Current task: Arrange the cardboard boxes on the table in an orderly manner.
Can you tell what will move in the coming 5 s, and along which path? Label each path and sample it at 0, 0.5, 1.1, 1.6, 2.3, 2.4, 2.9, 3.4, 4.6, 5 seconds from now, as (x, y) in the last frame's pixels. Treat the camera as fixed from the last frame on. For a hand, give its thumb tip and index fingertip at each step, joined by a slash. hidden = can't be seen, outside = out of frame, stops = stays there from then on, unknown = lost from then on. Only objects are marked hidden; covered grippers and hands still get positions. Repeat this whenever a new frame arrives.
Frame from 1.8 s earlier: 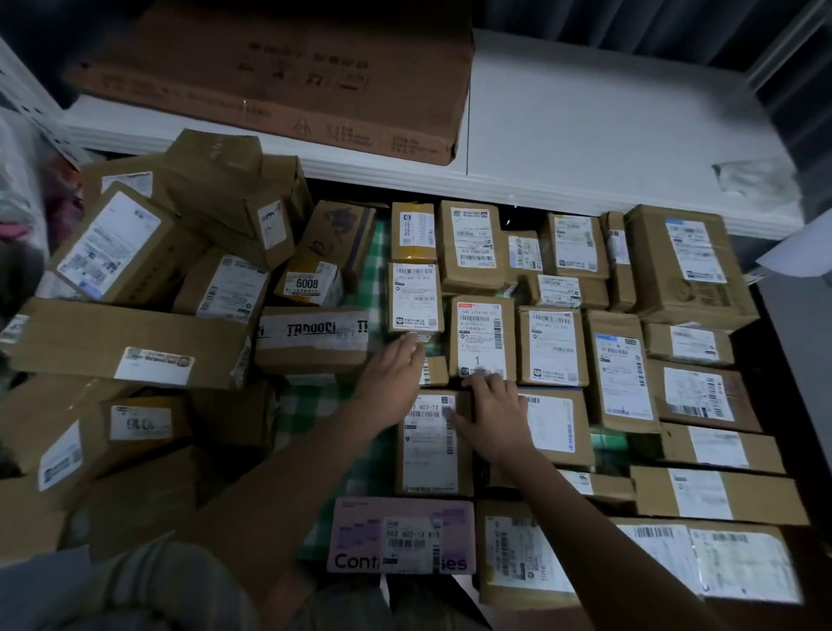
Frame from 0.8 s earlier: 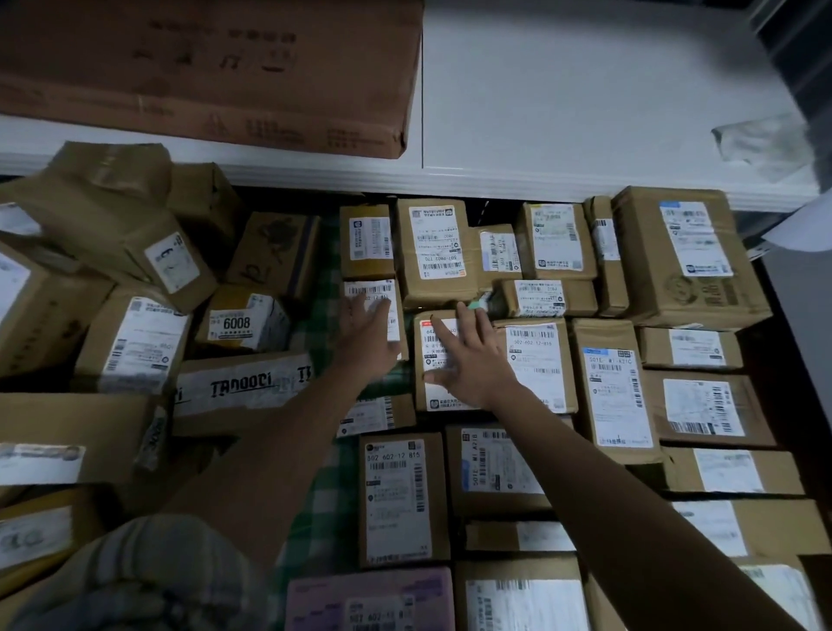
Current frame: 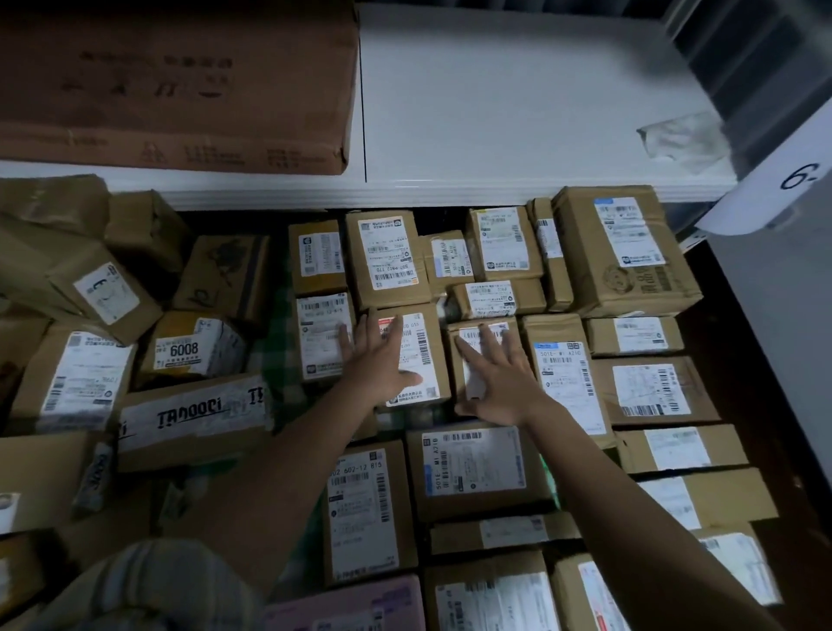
small narrow cardboard box with label: (361, 428) (361, 428) (361, 428) (361, 428) (361, 428) (361, 428) (361, 428) (361, 428) (361, 428) (342, 428)
left hand: (420, 374)/(396, 309) (419, 375)/(397, 309) (446, 281)/(432, 258) (464, 234)/(458, 219) (455, 257)/(460, 223) (449, 256)/(459, 221) (352, 256)/(290, 236) (367, 260)/(301, 231) (340, 368)/(331, 330) (308, 439)/(320, 390)
right hand: (456, 405)/(460, 334) (456, 393)/(456, 325) (473, 249)/(485, 225) (473, 252)/(495, 228) (483, 262)/(496, 240) (484, 261)/(498, 240) (461, 268)/(481, 242) (469, 271)/(479, 246) (360, 427)/(349, 402) (380, 418)/(353, 371)

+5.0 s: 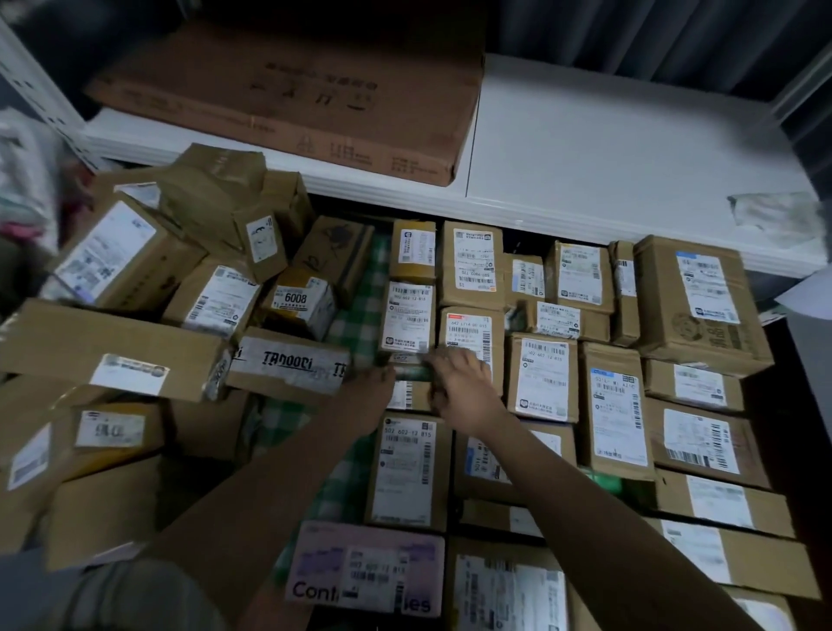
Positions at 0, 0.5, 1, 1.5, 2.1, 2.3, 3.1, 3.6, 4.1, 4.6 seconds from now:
small narrow cardboard box with label: (402, 396) (404, 394) (409, 388) (443, 390) (455, 380) (463, 386) (464, 400) (462, 403) stops
left hand: (371, 398)/(389, 360) (381, 392)/(400, 369) (391, 399)/(406, 366) (426, 408)/(439, 368) (437, 394)/(447, 353) (451, 402)/(464, 362) (441, 410)/(457, 382) (436, 404)/(444, 371) (431, 401)/(426, 375) (405, 452)/(395, 417)
right hand: (438, 393)/(423, 348) (480, 385)/(466, 346) (508, 389)/(478, 352) (517, 431)/(510, 404) (520, 436)/(508, 410) (521, 437)/(510, 412) (518, 441)/(507, 417) (518, 437)/(518, 409) (515, 437)/(518, 409) (466, 472)/(470, 438)

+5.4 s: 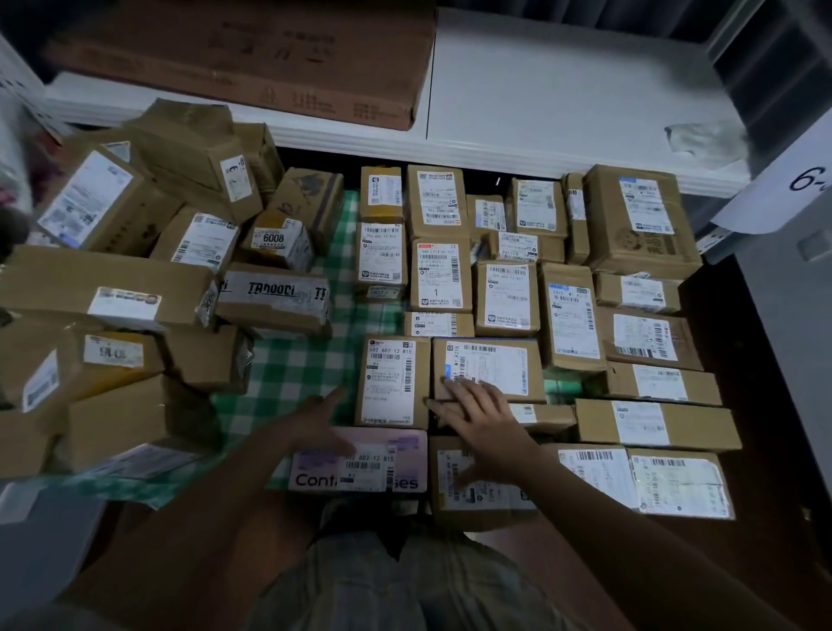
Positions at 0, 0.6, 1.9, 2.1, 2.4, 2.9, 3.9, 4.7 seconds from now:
cardboard box with black-lettered white tape: (273, 298) (273, 298) (273, 298) (272, 288) (292, 251) (294, 294) (332, 381) (330, 382)
left hand: (354, 451)/(342, 380) (359, 442)/(350, 395) (201, 332)/(216, 330) (212, 319)/(226, 317) (225, 254)/(242, 261) (272, 278)/(273, 273) (320, 371)/(317, 384) (251, 323)/(266, 324)
right hand: (462, 515)/(443, 413) (464, 585)/(456, 483) (282, 342)/(281, 260) (296, 324)/(288, 256) (317, 248)/(301, 271) (352, 293)/(338, 301) (375, 375)/(382, 349) (310, 331)/(308, 269)

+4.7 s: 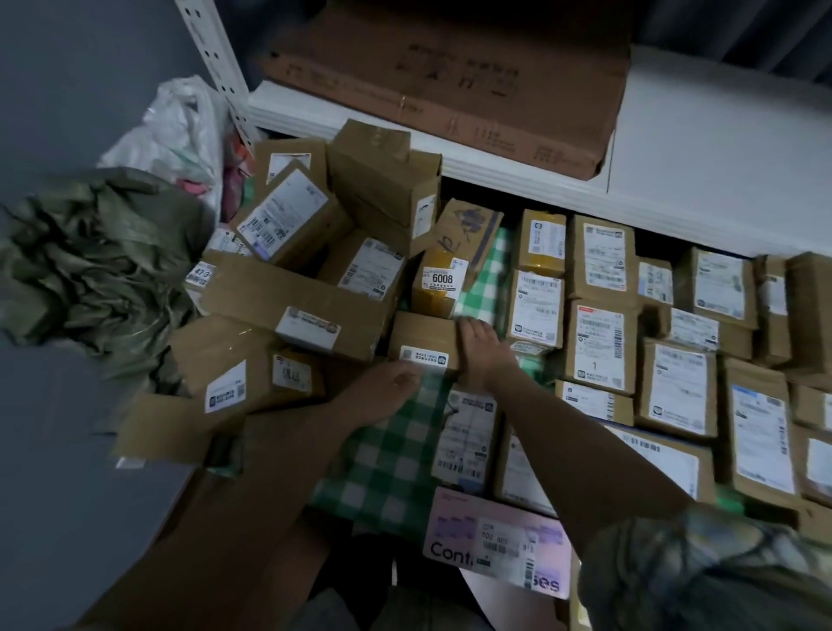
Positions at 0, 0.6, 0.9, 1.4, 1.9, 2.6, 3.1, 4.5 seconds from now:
cardboard box with wraparound white label: (425, 343) (497, 334) (512, 346) (494, 350) (510, 359) (516, 365) (511, 363) (505, 371)
yellow-taped box labelled 6008: (441, 281) (441, 281) (441, 281) (441, 281) (441, 281) (441, 281) (441, 281) (471, 325)
left hand: (419, 373)/(427, 373) (457, 297)/(455, 273) (494, 374)/(461, 279) (479, 381)/(466, 312) (489, 384)/(482, 320) (497, 367)/(475, 309) (482, 349)/(485, 355) (499, 339)/(436, 272)
right hand: (454, 379)/(462, 313) (537, 302)/(518, 320) (558, 320)/(534, 326) (578, 370)/(565, 355) (576, 401)/(578, 353) (581, 402)/(579, 352) (533, 362)/(543, 319) (482, 300)/(506, 288)

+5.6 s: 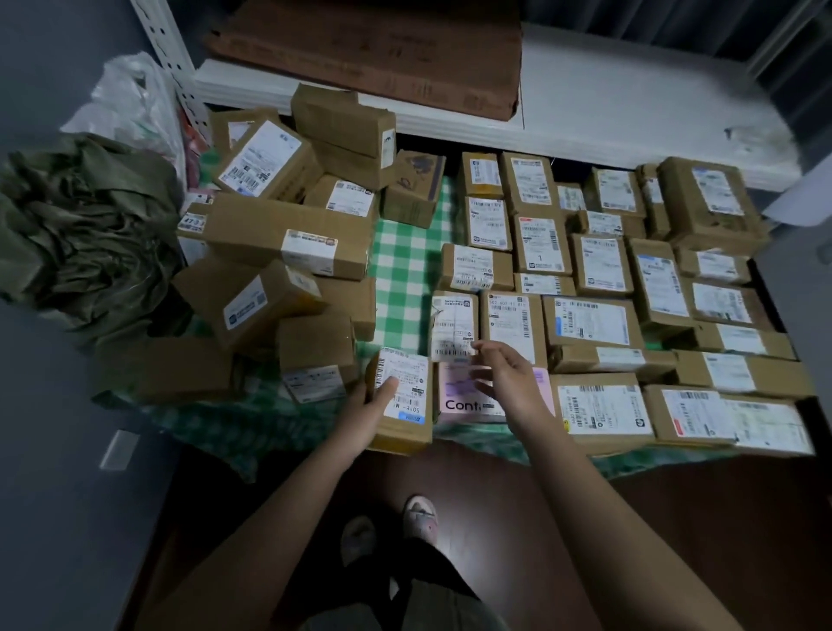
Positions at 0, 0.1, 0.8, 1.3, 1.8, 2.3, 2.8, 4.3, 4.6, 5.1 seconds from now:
yellow-taped box labelled 6008: (399, 398) (398, 392) (401, 373) stops
deep brown box with blue-cornered label: (317, 355) (317, 355) (317, 355) (317, 355) (319, 354) (315, 354) (314, 310) (409, 186) (455, 215) (461, 209)
left hand: (395, 380)/(385, 378) (393, 374)/(382, 372) (405, 381)/(379, 354) (392, 379)/(378, 348) (315, 334)/(317, 353) (261, 300)/(272, 316) (234, 260)/(247, 267) (395, 158)/(348, 155) (446, 184)/(423, 170) (417, 172)/(418, 179)
right hand: (486, 350)/(471, 348) (488, 352)/(473, 352) (466, 387)/(458, 368) (466, 383)/(455, 369) (358, 362)/(348, 304) (340, 371)/(324, 311) (320, 319)/(333, 252) (450, 196)/(456, 214) (482, 206)/(464, 221) (482, 189)/(473, 206)

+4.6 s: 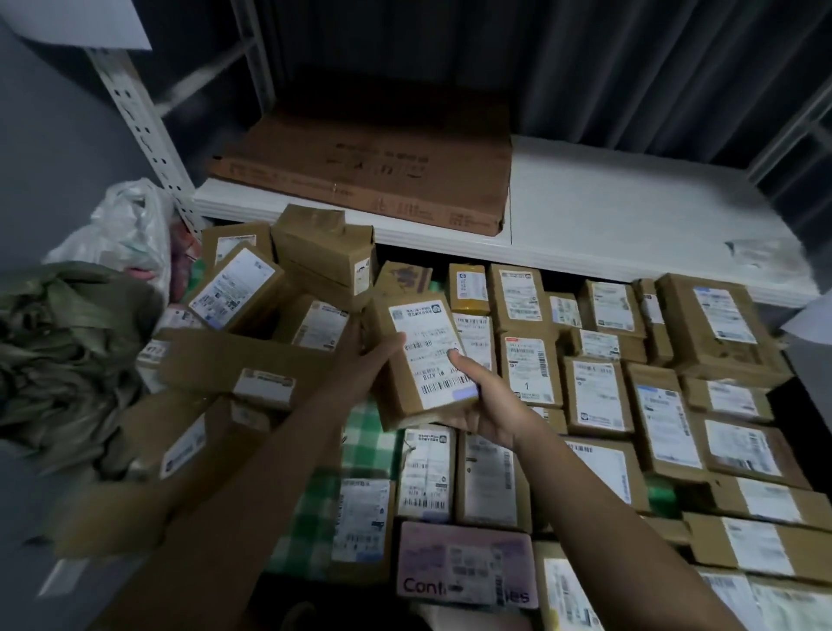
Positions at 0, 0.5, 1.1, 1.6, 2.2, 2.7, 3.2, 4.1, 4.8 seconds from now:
deep brown box with blue-cornered label: (421, 358) (433, 343) (464, 303) (481, 299) (495, 297) (501, 285) (459, 264) (419, 262) (441, 303)
cardboard box with blue drawing and stripe: (403, 280) (403, 280) (403, 280) (401, 287) (414, 305) (413, 326) (351, 290) (243, 295) (231, 293)
left hand: (404, 338)/(385, 314) (378, 317)/(383, 318) (378, 255)/(387, 256) (420, 307)/(404, 276) (436, 327)/(405, 275) (439, 320)/(406, 292) (354, 262)/(329, 254) (296, 282)/(229, 238) (429, 279)/(421, 289)
right hand: (445, 357)/(430, 366) (451, 332)/(446, 339) (474, 293)/(466, 298) (485, 285)/(482, 297) (502, 285)/(499, 294) (512, 280)/(496, 277) (477, 258)/(462, 263) (428, 251)/(420, 260) (481, 291)/(464, 304)

